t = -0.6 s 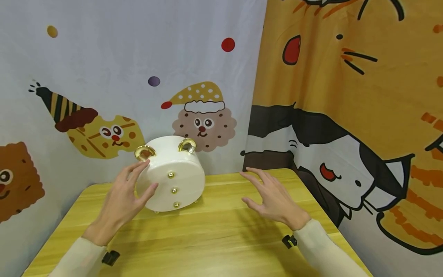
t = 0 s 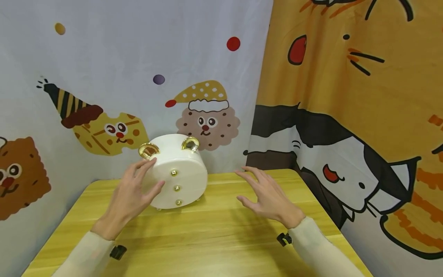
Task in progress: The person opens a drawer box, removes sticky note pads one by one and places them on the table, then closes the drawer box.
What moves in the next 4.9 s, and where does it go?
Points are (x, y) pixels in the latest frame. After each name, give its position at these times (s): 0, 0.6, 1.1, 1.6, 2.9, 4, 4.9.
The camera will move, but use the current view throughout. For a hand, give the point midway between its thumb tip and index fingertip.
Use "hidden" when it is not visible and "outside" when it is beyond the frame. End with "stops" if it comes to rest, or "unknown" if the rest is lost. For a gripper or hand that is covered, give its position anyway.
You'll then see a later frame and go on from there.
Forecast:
right hand: (238, 185) (229, 185) (219, 184) (206, 184) (182, 179) (172, 176) (172, 176)

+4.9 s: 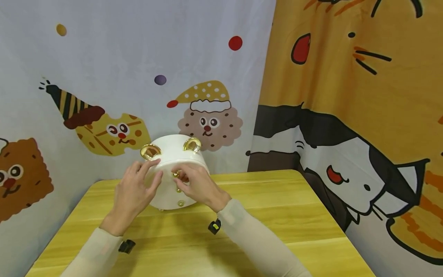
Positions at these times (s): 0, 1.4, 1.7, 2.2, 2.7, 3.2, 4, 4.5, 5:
white drawer with gold knob: (174, 172) (175, 175) (176, 176) (176, 178) (176, 180) (176, 181) (176, 183) (176, 184) (176, 187)
right hand: (173, 177) (175, 182) (175, 183) (176, 185) (176, 187) (177, 189) (178, 191) (178, 194) (178, 197)

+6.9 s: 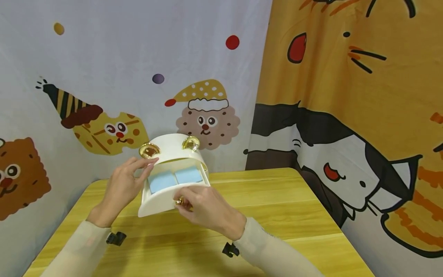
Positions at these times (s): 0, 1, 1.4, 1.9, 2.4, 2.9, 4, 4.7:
white drawer with gold knob: (175, 195) (176, 199) (177, 201) stops
right hand: (177, 205) (177, 212) (178, 214) (178, 217) (178, 218) (181, 217) (190, 186) (182, 179)

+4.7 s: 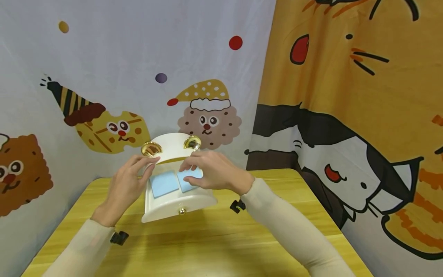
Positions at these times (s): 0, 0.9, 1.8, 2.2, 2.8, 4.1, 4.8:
right hand: (184, 177) (183, 184) (185, 187) (184, 188) (184, 187) (183, 185) (183, 183)

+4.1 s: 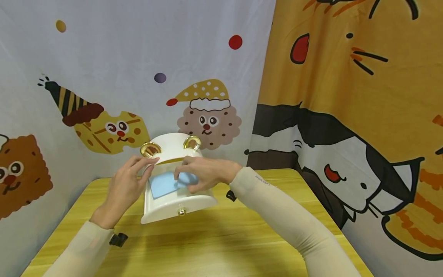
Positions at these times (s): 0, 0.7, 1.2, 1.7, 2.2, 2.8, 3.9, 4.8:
blue sticky note pad: (187, 179) (189, 178) (190, 177) (196, 171) (201, 166) (213, 165) (235, 167) (250, 172)
right hand: (182, 186) (183, 184) (184, 181) (190, 175) (196, 170) (208, 167) (231, 169) (246, 173)

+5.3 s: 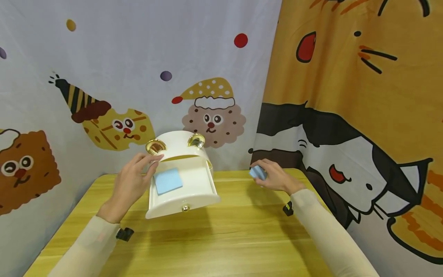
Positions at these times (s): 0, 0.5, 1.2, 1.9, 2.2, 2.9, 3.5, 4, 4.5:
blue sticky note pad: (258, 173) (261, 176) (261, 178) (261, 180) stops
right hand: (254, 174) (258, 177) (259, 180) (259, 183) stops

